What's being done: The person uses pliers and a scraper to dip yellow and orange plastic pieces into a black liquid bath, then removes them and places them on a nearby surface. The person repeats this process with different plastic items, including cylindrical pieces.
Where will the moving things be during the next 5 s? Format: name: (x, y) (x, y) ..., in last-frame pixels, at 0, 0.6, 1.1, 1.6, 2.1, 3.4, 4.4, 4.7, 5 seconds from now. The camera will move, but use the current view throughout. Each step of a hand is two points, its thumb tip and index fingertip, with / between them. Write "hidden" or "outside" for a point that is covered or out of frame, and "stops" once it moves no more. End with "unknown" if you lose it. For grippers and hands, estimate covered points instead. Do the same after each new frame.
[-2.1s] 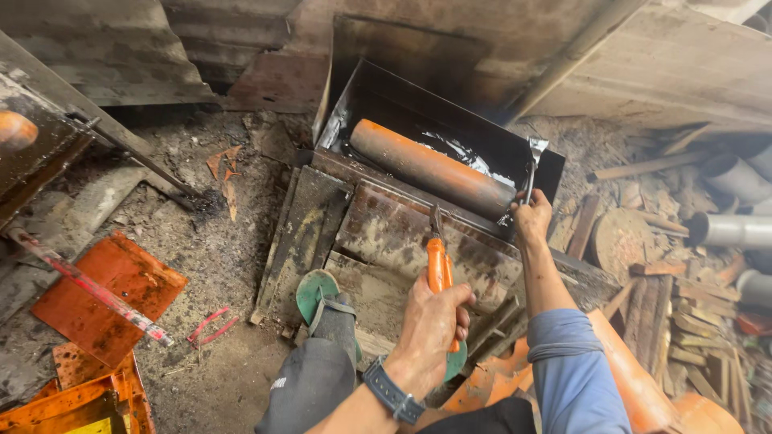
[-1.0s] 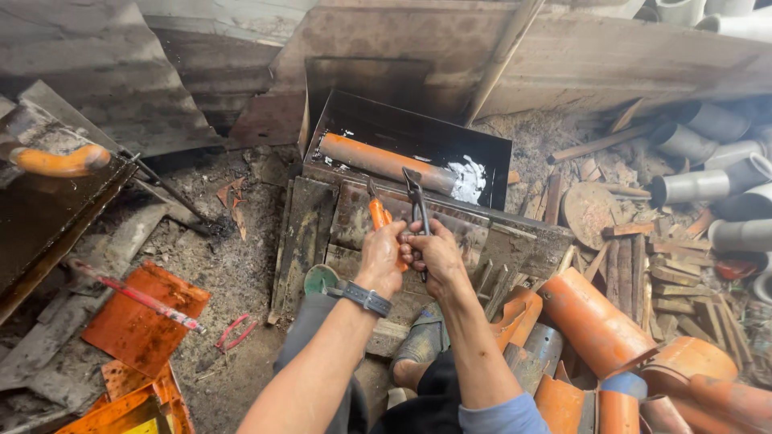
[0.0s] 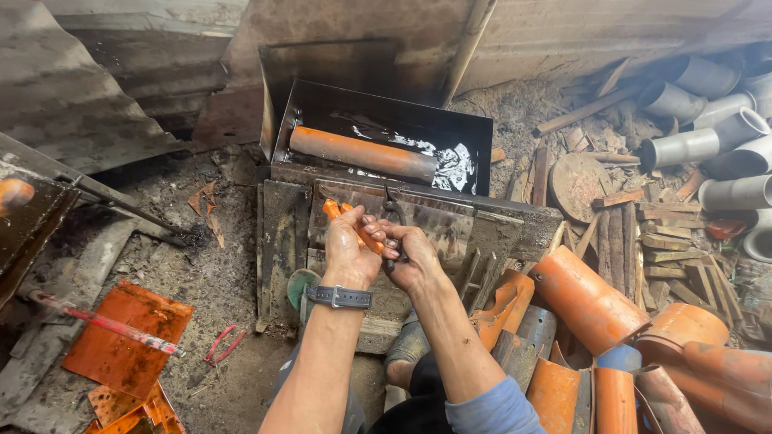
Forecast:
orange-handled pliers: (338, 213) (353, 211) (355, 208) (357, 174) (361, 162) (386, 238) (390, 234) stops
black flat-jawed metal tongs: (392, 217) (403, 218) (402, 218) (402, 176) (353, 183) (424, 206) (428, 210) stops
left hand: (359, 206)/(361, 218) (373, 205)/(373, 215) (375, 206)/(374, 216) (352, 202)/(338, 186) (355, 198)/(336, 190) (406, 237)/(413, 242) (410, 235)/(414, 240) (410, 234)/(415, 237) (413, 232)/(417, 233)
right hand: (384, 232)/(379, 223) (390, 231)/(382, 220) (391, 232)/(384, 221) (370, 253)/(381, 235) (343, 271)/(350, 251) (417, 227)/(415, 219) (426, 223)/(424, 220) stops

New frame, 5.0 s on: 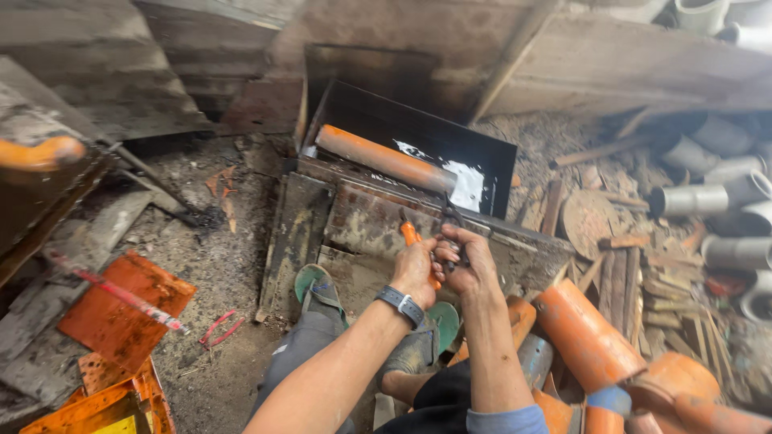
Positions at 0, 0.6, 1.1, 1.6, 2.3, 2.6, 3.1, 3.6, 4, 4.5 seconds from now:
orange-handled pliers: (411, 236) (412, 241) (417, 239) (416, 238) (417, 235) (332, 214) (393, 263) hidden hidden hidden
black flat-jawed metal tongs: (449, 221) (454, 235) (460, 231) (460, 226) (479, 224) (754, 272) (453, 241) (516, 239) (520, 237) (509, 221)
left hand: (433, 239)/(437, 240) (438, 246)/(439, 250) (439, 242)/(446, 242) (438, 241)/(443, 243) (437, 237)/(436, 243) (375, 237)/(368, 234) (411, 274)/(409, 278) (370, 256)/(364, 251) (438, 259)/(431, 260) (434, 256)/(428, 262)
right hand: (449, 230)/(447, 230) (453, 238)/(454, 239) (457, 235)/(457, 236) (456, 237)/(456, 232) (470, 230)/(473, 224) (630, 256)/(649, 252) (431, 277)/(428, 271) (474, 260)/(476, 253) (478, 262)/(478, 256) (471, 253)/(472, 246)

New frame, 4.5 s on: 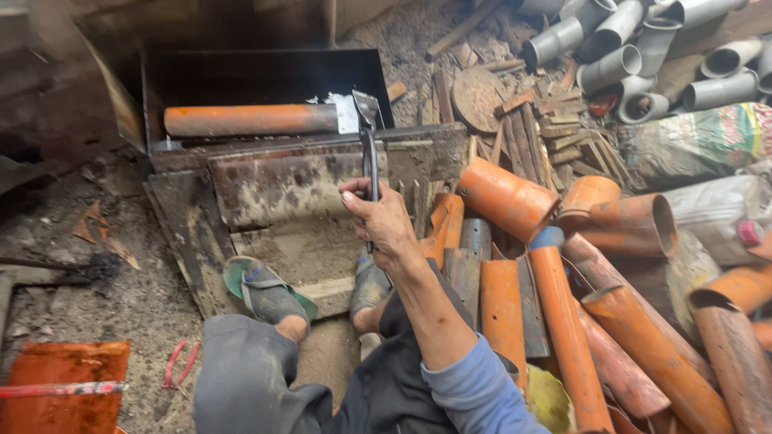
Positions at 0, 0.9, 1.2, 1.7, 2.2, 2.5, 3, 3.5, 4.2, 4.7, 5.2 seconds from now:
orange-handled pliers: hidden (237, 222) (290, 210) (298, 199) (288, 196) (283, 195) (286, 192) (286, 194) (282, 192) (276, 194) (272, 196)
black flat-jawed metal tongs: (369, 151) (348, 157) (323, 123) (299, 131) (285, 114) (289, 118) (294, 142) (287, 135) (272, 112) (273, 127) (278, 141)
orange plastic pipe piece: (251, 121) (251, 121) (251, 121) (240, 128) (238, 127) (235, 132) (236, 124) (237, 123) (233, 124) (232, 133) (230, 133)
left hand: (311, 219)/(311, 227) (261, 224)/(263, 234) (314, 204)/(316, 213) (321, 192)/(323, 199) (311, 187)/(312, 195) (306, 184)/(308, 192) (308, 181)/(309, 192) (307, 180)/(308, 189) (305, 180)/(305, 187) (299, 181)/(299, 186) (294, 183)/(296, 188)
right hand: (347, 199)/(347, 191) (338, 206)/(337, 200) (355, 164)/(344, 156) (321, 135)/(311, 130) (309, 124)/(305, 117) (314, 129)/(310, 125) (305, 153)/(301, 147) (308, 141)/(298, 134) (290, 120)/(288, 116) (293, 125)/(291, 124) (311, 150)/(285, 142)

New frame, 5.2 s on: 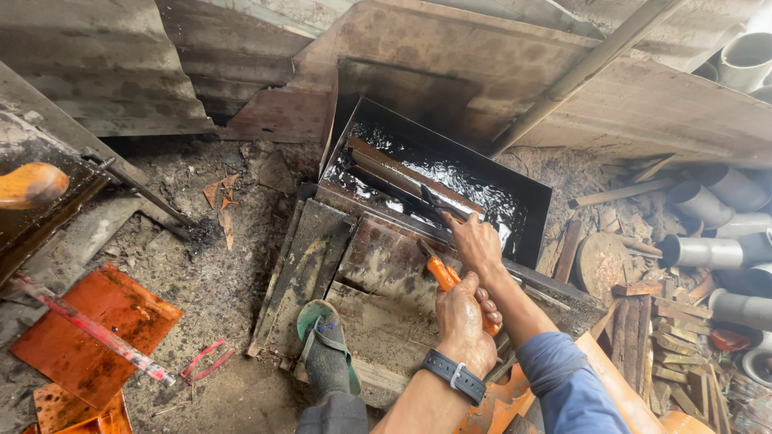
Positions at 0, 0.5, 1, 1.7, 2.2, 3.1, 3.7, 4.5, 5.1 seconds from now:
black flat-jawed metal tongs: (440, 206) (445, 195) (440, 188) (444, 199) (446, 185) (456, 189) (459, 205) (448, 198) (437, 211)
right hand: (465, 230)/(445, 210) (465, 216)/(454, 199) (460, 206)/(450, 194) (462, 220)/(461, 217) (458, 202)/(461, 205) (471, 201)/(471, 202) (476, 224)/(478, 221) (464, 211)/(466, 214) (468, 229)/(467, 226)

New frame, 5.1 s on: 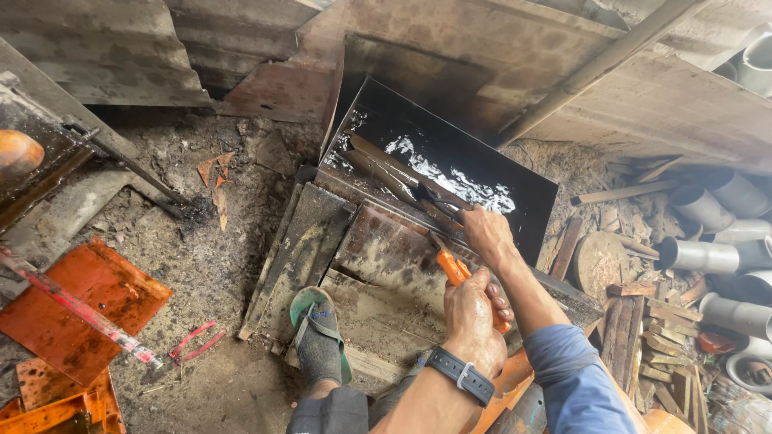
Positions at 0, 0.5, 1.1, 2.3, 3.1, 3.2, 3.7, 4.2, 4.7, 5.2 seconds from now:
orange-handled pliers: (454, 266) (454, 268) (455, 269) (442, 263) stops
black flat-jawed metal tongs: (440, 203) (440, 199) (446, 192) (437, 173) (453, 179) (454, 180) (478, 207) (455, 199) (446, 199) (460, 194)
orange plastic pipe piece: (405, 181) (397, 181) (398, 172) (396, 171) (410, 178) (413, 178) (434, 198) (423, 197) (413, 193) (418, 183)
left hand: (482, 269)/(480, 277) (483, 271)/(481, 278) (483, 269)/(481, 272) (472, 264)/(469, 269) (464, 258)/(462, 265) (463, 257)/(462, 264) (465, 259)/(464, 267) stops
right hand: (471, 224)/(469, 220) (458, 213)/(464, 211) (457, 204)/(468, 200) (450, 188)/(458, 184) (466, 199)/(472, 193) (475, 193)/(478, 193) (496, 211)/(499, 214) (473, 206)/(474, 204) (463, 202)/(464, 203) (482, 213)/(478, 195)

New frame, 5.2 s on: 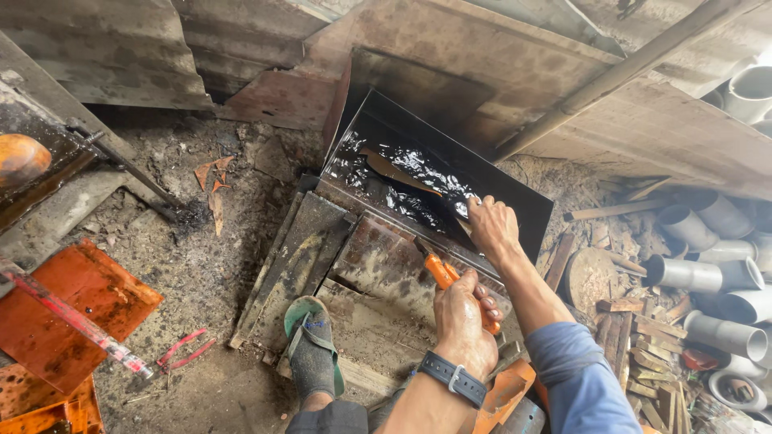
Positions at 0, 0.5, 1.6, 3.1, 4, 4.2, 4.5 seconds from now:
black flat-jawed metal tongs: (460, 205) (476, 208) (432, 203) (484, 193) (443, 204) (446, 205) (470, 197)
orange plastic pipe piece: (419, 193) (431, 189) (396, 195) (432, 173) (397, 193) (398, 193) (416, 186)
right hand: (481, 225)/(477, 207) (499, 226)/(496, 208) (454, 208)/(455, 207) (507, 219)/(509, 197) (462, 211)/(462, 207) (470, 218)/(468, 209) (497, 212)/(494, 197)

